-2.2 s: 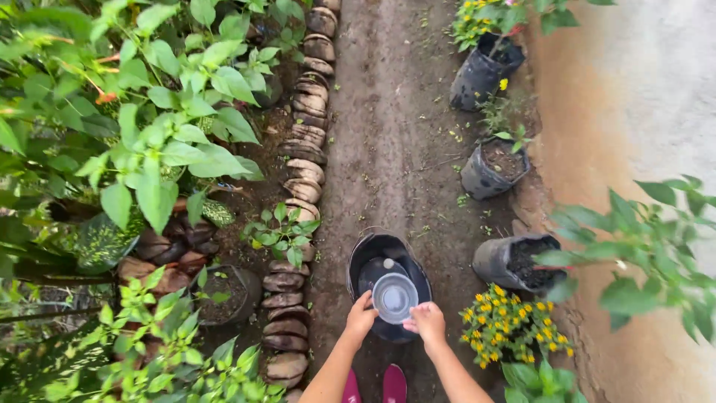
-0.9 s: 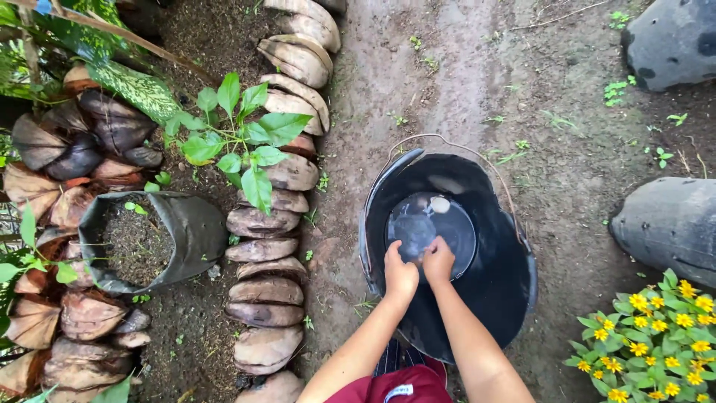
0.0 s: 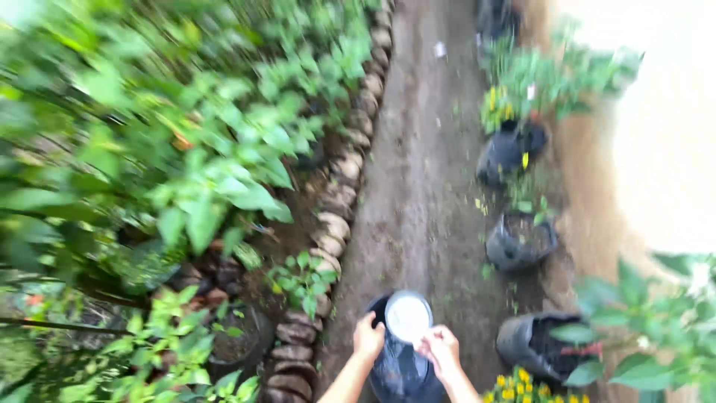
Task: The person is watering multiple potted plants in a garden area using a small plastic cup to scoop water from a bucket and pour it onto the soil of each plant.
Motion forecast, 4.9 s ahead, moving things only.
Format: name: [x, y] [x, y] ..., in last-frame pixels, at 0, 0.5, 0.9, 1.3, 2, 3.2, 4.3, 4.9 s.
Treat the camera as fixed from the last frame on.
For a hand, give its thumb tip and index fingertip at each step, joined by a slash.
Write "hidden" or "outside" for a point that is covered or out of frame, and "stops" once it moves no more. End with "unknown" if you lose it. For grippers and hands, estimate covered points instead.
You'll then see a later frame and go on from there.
small clear plastic cup: [408, 317] [398, 292] [331, 284] [245, 287] outside hidden hidden hidden
left hand: [381, 321]/[371, 309] [373, 288]/[369, 277] [299, 290]/[295, 285] [209, 297]/[205, 297] outside unknown
right hand: [424, 331]/[426, 333] [425, 304]/[428, 304] [364, 294]/[368, 291] [281, 286]/[286, 282] [89, 400]/[100, 391] unknown

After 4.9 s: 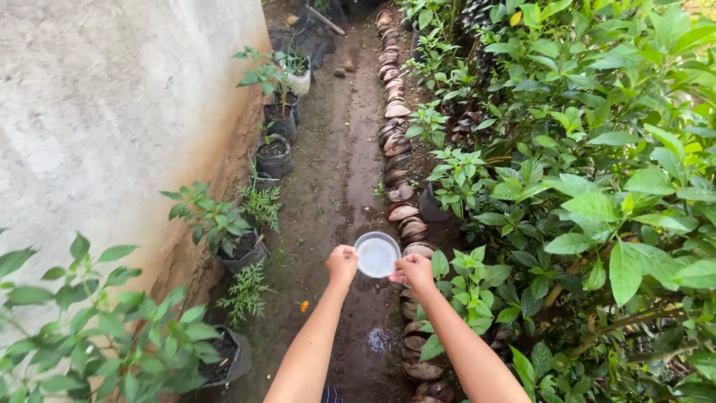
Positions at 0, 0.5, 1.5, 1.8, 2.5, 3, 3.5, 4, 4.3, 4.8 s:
small clear plastic cup: [376, 255] [388, 215] [407, 172] [408, 172] [416, 187] [423, 190] [424, 183] [429, 185] [431, 184] [432, 172]
left hand: [355, 252]/[353, 250] [371, 211]/[370, 206] [396, 165]/[398, 163] [398, 167]/[399, 165] [407, 183]/[409, 181] [416, 185]/[416, 182] [419, 180]/[418, 174] [424, 181]/[424, 175] [425, 182]/[425, 176] [428, 171]/[427, 163]
right hand: [395, 260]/[400, 261] [404, 221]/[407, 222] [423, 183]/[421, 186] [427, 210]/[429, 200] [453, 195]/[452, 187] [462, 199]/[462, 192] stops

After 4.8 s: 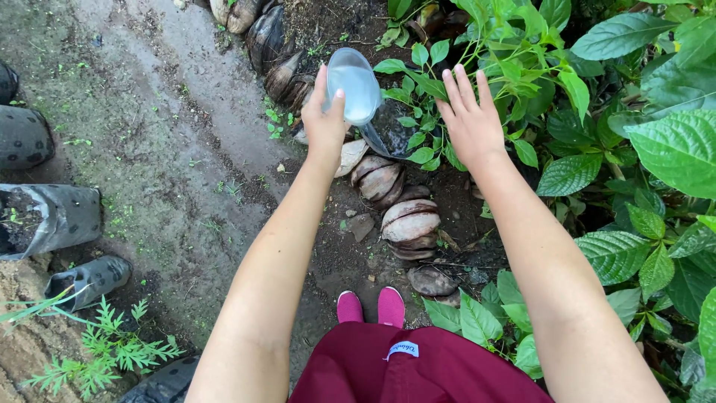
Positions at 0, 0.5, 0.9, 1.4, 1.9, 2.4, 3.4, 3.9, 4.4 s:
small clear plastic cup: [352, 87] [370, 62] [363, 96] [362, 124] [345, 102] [321, 110] [420, 184] [587, 299] outside
left hand: [342, 93]/[325, 63] [362, 69]/[341, 35] [359, 102]/[339, 73] [366, 133]/[347, 104] [347, 116]/[320, 85] [302, 126]/[291, 113] [372, 213]/[351, 148] [521, 301]/[507, 235] [679, 395]/[691, 348]
right hand: [454, 124]/[441, 96] [459, 126]/[441, 92] [458, 128]/[440, 93] [452, 129]/[437, 98] [442, 130]/[423, 102] [383, 144]/[388, 119] [479, 187]/[472, 167] [713, 327]/[666, 308] outside

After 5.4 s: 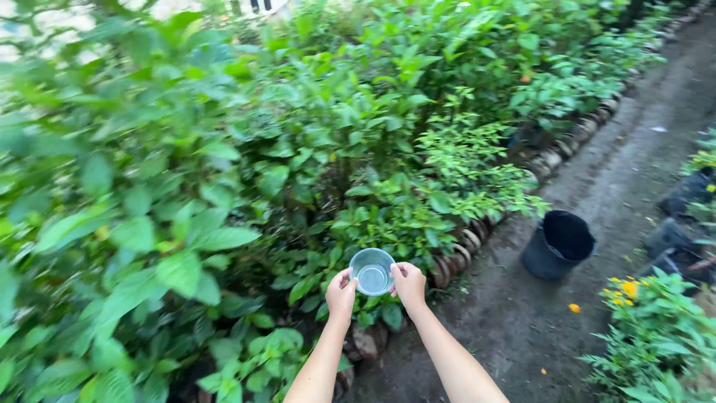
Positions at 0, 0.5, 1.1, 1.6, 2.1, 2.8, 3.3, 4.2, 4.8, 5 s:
small clear plastic cup: [373, 272] [478, 247] [541, 239] [568, 216] [591, 201] [614, 187] [605, 186] [558, 241] [541, 263] [539, 260]
left hand: [356, 278]/[351, 268] [459, 249]/[455, 239] [523, 233]/[522, 226] [550, 210]/[551, 206] [576, 190]/[575, 191] [599, 183]/[597, 178] [592, 184]/[592, 180] [547, 240]/[542, 234] [533, 256]/[528, 248] [537, 255]/[532, 247]
right hand: [392, 265]/[389, 269] [500, 242]/[496, 246] [567, 237]/[563, 241] [590, 219]/[586, 223] [613, 203]/[608, 208] [633, 188]/[630, 192] [622, 188]/[621, 192] [569, 244]/[570, 247] [550, 268]/[552, 269] [546, 268]/[547, 268]

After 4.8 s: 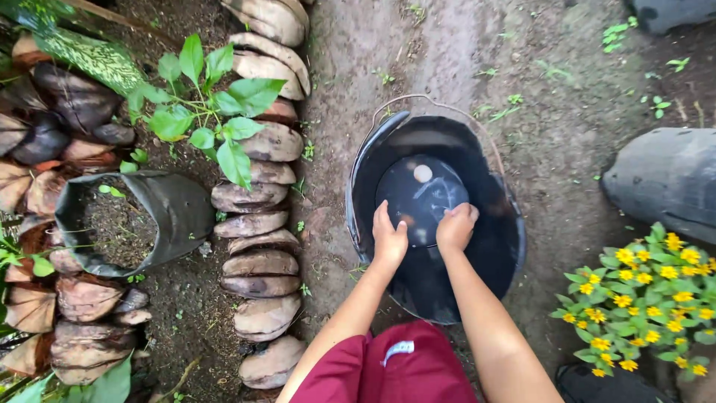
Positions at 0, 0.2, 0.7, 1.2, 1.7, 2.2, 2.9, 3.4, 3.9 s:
small clear plastic cup: [425, 219] [420, 218] [403, 209] [471, 184] hidden hidden hidden hidden hidden
left hand: [403, 221]/[384, 198] [409, 225]/[390, 201] [412, 248]/[395, 220] [405, 260]/[349, 209] unknown
right hand: [448, 208]/[454, 209] [442, 215]/[442, 214] [414, 228]/[423, 227] [511, 232]/[524, 231] unknown

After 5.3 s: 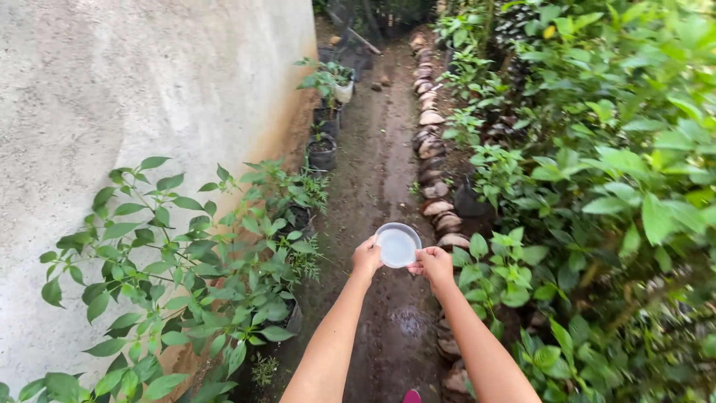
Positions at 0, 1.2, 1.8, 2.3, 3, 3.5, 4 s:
small clear plastic cup: [396, 245] [370, 170] [354, 135] [352, 117] [339, 120] [329, 134] [325, 162]
left hand: [379, 243]/[378, 234] [355, 172]/[354, 167] [341, 138]/[340, 136] [341, 123]/[338, 122] [331, 126]/[326, 125] [320, 149]/[319, 151] [316, 182]/[315, 184]
right hand: [418, 250]/[418, 251] [386, 169]/[388, 170] [367, 129]/[370, 130] [364, 109]/[366, 110] [350, 115]/[352, 115] [338, 132]/[340, 132] [333, 160]/[334, 159]

